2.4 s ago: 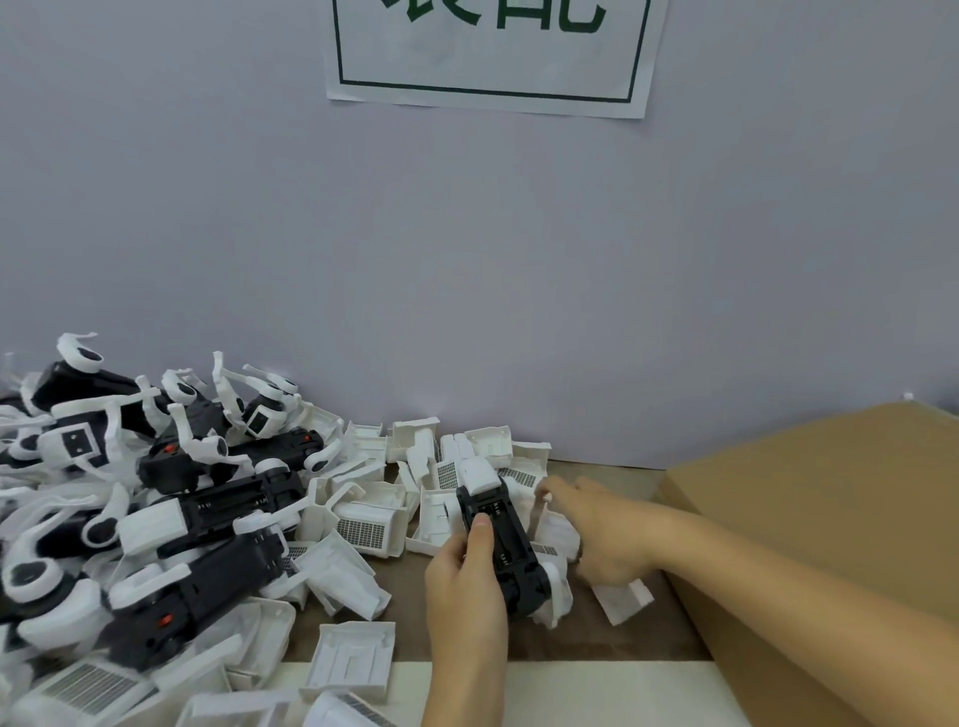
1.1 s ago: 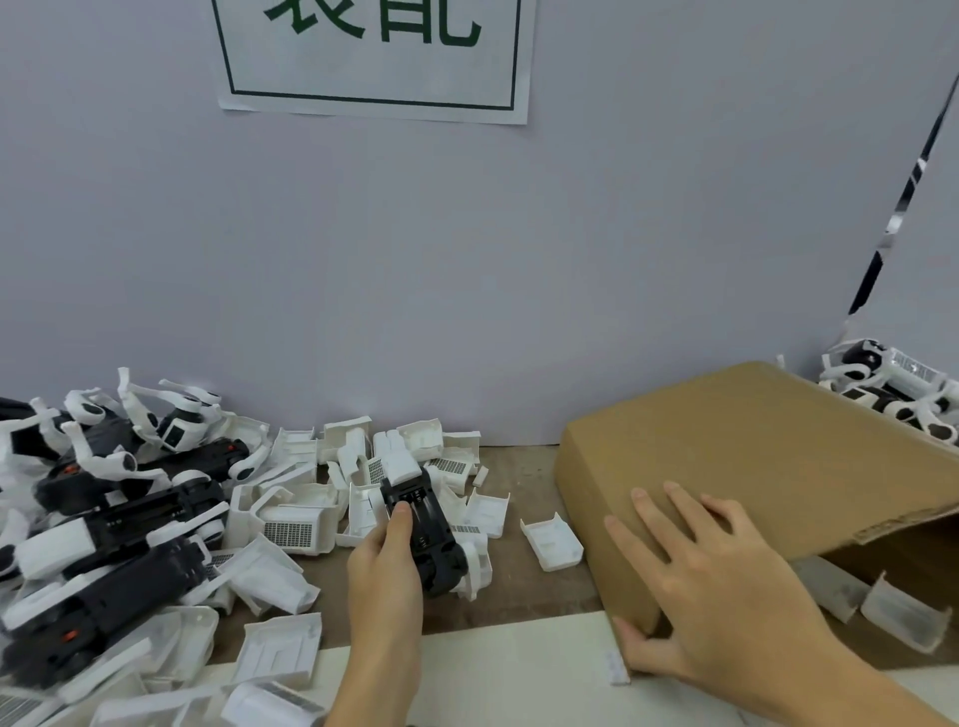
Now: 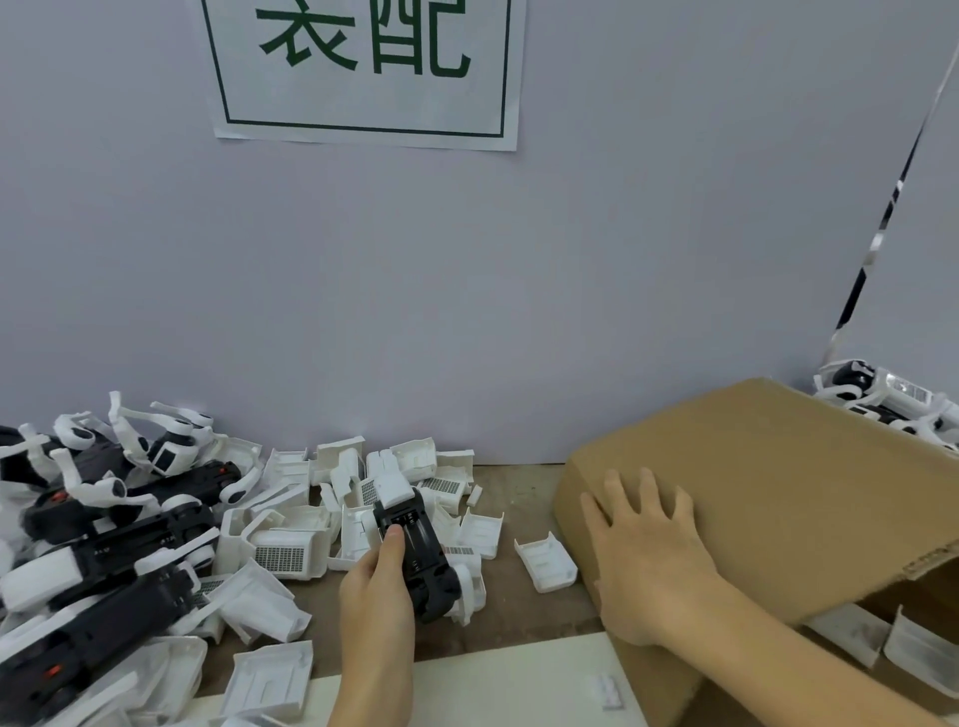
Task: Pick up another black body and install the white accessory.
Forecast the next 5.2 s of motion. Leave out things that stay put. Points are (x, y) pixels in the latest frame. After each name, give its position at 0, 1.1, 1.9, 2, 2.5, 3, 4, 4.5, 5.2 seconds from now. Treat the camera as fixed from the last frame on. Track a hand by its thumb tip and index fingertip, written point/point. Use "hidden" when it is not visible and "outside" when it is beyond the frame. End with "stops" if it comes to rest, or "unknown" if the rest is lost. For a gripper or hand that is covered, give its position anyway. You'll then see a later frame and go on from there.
black robot dog body with white legs: (418, 550) (423, 552) (446, 547) (444, 546) (477, 544) (471, 544) (471, 548) (465, 557) (454, 540)
white grille cover: (545, 562) (507, 516) (484, 524) (492, 523) (498, 531) (486, 520) (472, 555) (467, 564) (456, 540)
brown cardboard box: (772, 532) (783, 573) stops
left hand: (398, 528)/(427, 539) (406, 521)/(435, 534) (433, 532)/(451, 519) (429, 532)/(450, 523) (459, 543)/(489, 526) (442, 533)/(469, 509) (466, 527)/(487, 516) (444, 523)/(480, 549) (444, 530)/(472, 531)
right hand: (604, 576)/(591, 477) (472, 498)/(495, 481) (475, 520)/(475, 497) (501, 497)/(480, 513) (451, 529)/(505, 476) (469, 515)/(480, 535) (480, 511)/(448, 533) (471, 524)/(455, 537) (465, 532)/(449, 531)

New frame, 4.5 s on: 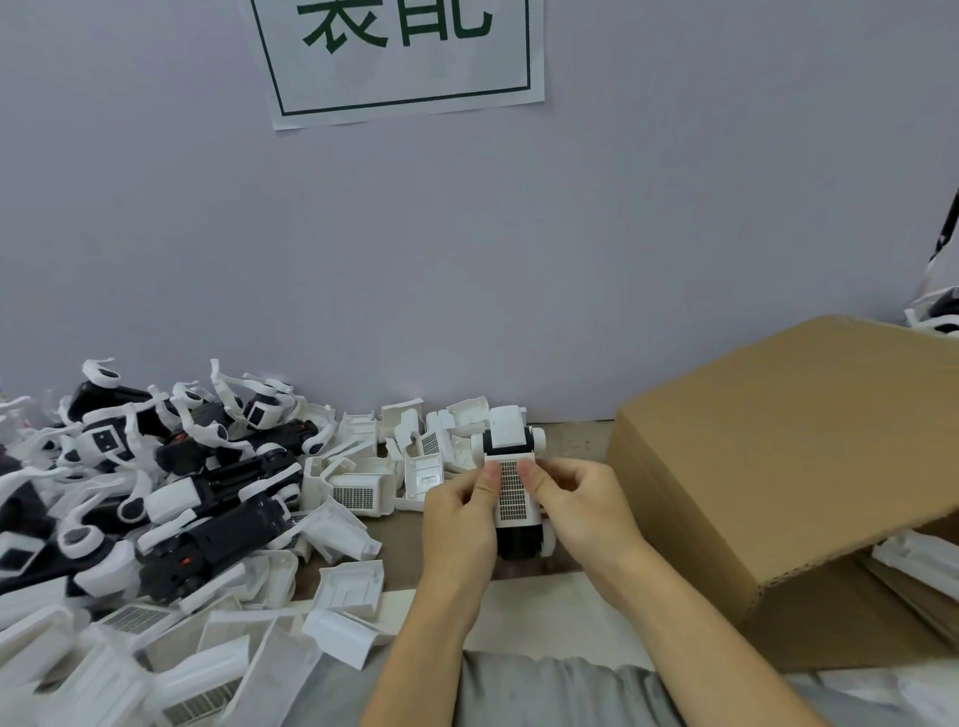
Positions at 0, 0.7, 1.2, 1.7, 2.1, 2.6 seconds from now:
black robot dog body with white legs: (512, 487) (502, 473) (507, 459) (530, 472) (512, 483) (501, 492)
white grille cover: (512, 490) (502, 470) (510, 451) (537, 444) (530, 460) (522, 478)
left hand: (491, 457)/(526, 480) (493, 465)/(518, 464) (473, 439)/(512, 444) (455, 436)/(462, 424) (466, 455)/(461, 428) (452, 453)/(439, 437)
right hand: (517, 457)/(501, 468) (512, 465)/(495, 463) (487, 488)/(496, 448) (547, 458)/(521, 475) (531, 472)/(512, 480) (514, 527)/(528, 523)

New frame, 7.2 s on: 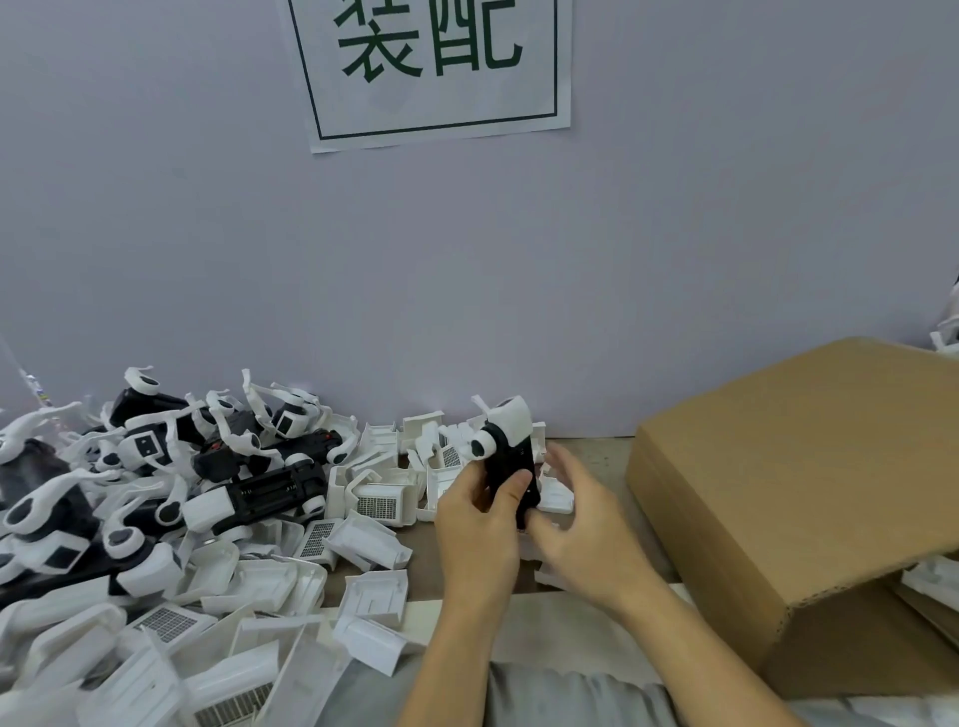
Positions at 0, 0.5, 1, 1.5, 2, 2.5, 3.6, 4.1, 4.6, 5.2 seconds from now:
black robot dog body with white legs: hidden (564, 485) (487, 470) (474, 471) (499, 467) (492, 470) (499, 468) (498, 472) (453, 484) (485, 469)
right hand: (519, 508)/(528, 439) (539, 463)/(562, 447) (582, 443)/(566, 425) (564, 454)/(527, 473) (513, 493)/(495, 487) (523, 514)/(495, 502) (517, 510)/(499, 523) (511, 509)/(501, 519) (550, 510)/(513, 499) (503, 531)/(485, 516)

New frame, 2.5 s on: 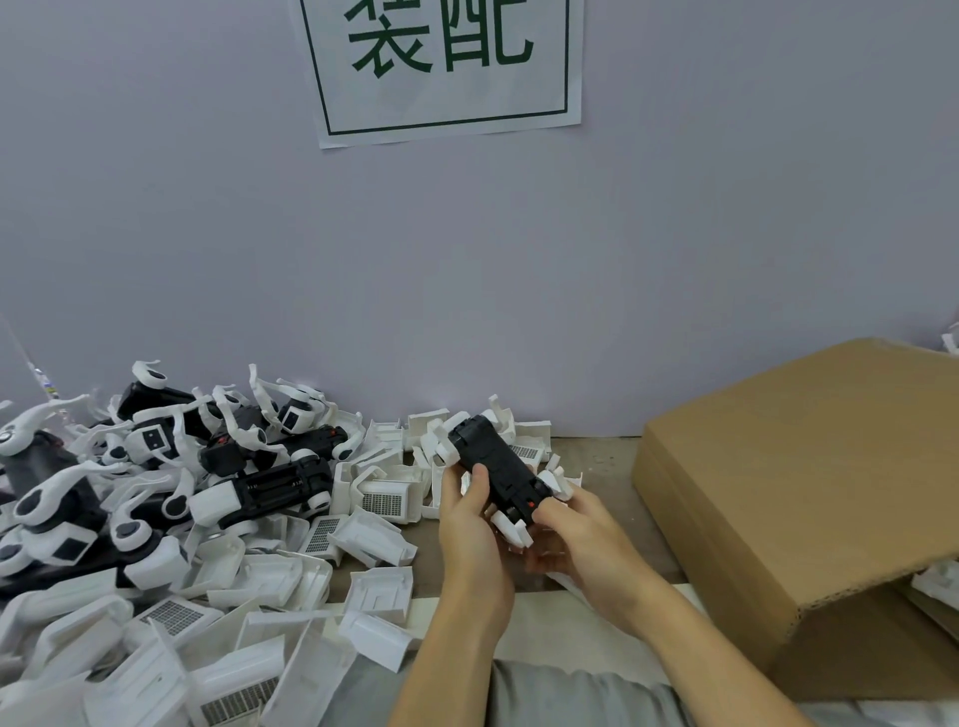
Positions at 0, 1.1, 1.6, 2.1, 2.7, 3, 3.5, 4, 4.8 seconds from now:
black robot dog body with white legs: (499, 468) (506, 466) (505, 470) (459, 482) (492, 466) (498, 465) (438, 488) (470, 482) (545, 477)
white grille cover: (579, 576) (579, 576) (579, 576) (579, 576) (579, 576) (579, 576) (579, 576) (580, 556) (576, 453)
left hand: (487, 465)/(501, 446) (492, 460)/(503, 440) (491, 461)/(499, 439) (449, 460)/(458, 454) (495, 455)/(505, 443) (501, 456)/(511, 450) (442, 458)/(441, 461) (487, 469)/(487, 469) (512, 459)/(552, 463)
right hand: (529, 513)/(501, 500) (524, 508)/(505, 521) (517, 507)/(507, 517) (557, 508)/(520, 497) (509, 529)/(492, 514) (507, 517)/(489, 515) (541, 502)/(532, 499) (571, 567)/(578, 534) (539, 463)/(570, 421)

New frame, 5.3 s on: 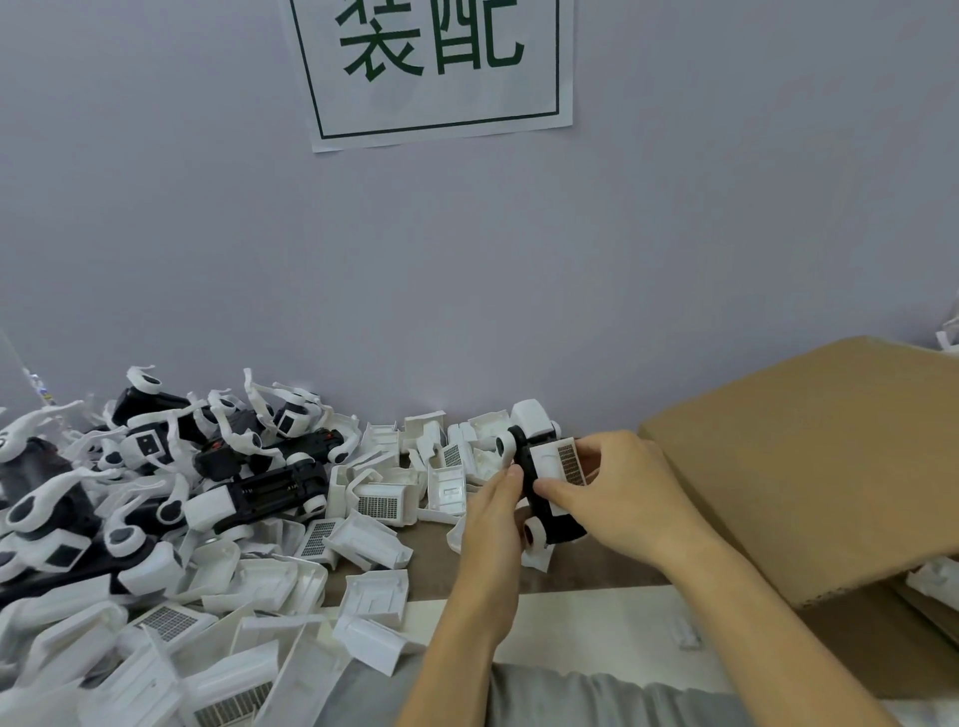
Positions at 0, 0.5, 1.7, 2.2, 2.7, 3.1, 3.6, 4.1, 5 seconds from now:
black robot dog body with white legs: (544, 480) (542, 471) (535, 481) (548, 472) (533, 467) (550, 453) (551, 476) (562, 484) (552, 467)
white grille cover: (559, 468) (550, 469) (532, 481) (547, 469) (532, 461) (550, 444) (560, 457) (565, 451) (574, 442)
left hand: (515, 468)/(542, 456) (527, 464)/(549, 449) (522, 470)/(547, 477) (542, 473)/(550, 465) (534, 470)/(532, 468) (514, 455)/(549, 462) (499, 455)/(496, 433) (555, 446)/(545, 423) (503, 417)/(529, 417)
right hand: (537, 482)/(549, 485) (524, 462)/(548, 495) (542, 464)/(522, 471) (567, 456)/(539, 467) (545, 463)/(547, 454) (533, 473)/(550, 439) (582, 467)/(560, 473) (577, 519)/(544, 469) (555, 491)/(559, 457)

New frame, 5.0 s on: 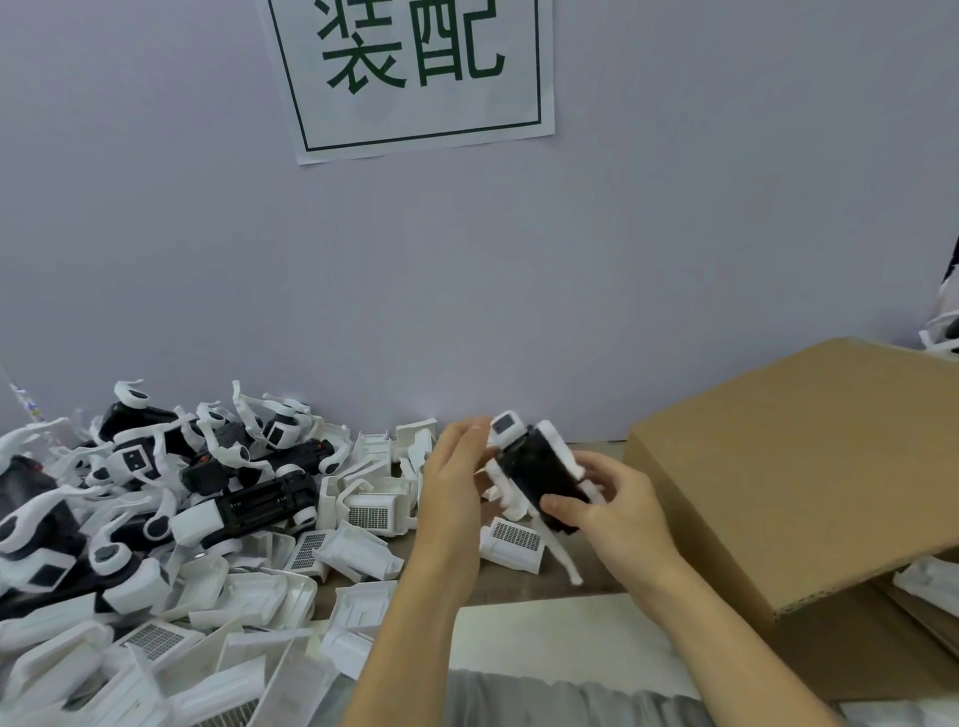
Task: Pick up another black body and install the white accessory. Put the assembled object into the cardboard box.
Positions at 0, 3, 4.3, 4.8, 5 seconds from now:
black robot dog body with white legs: (249, 508) hidden (512, 471) (546, 485) (548, 495)

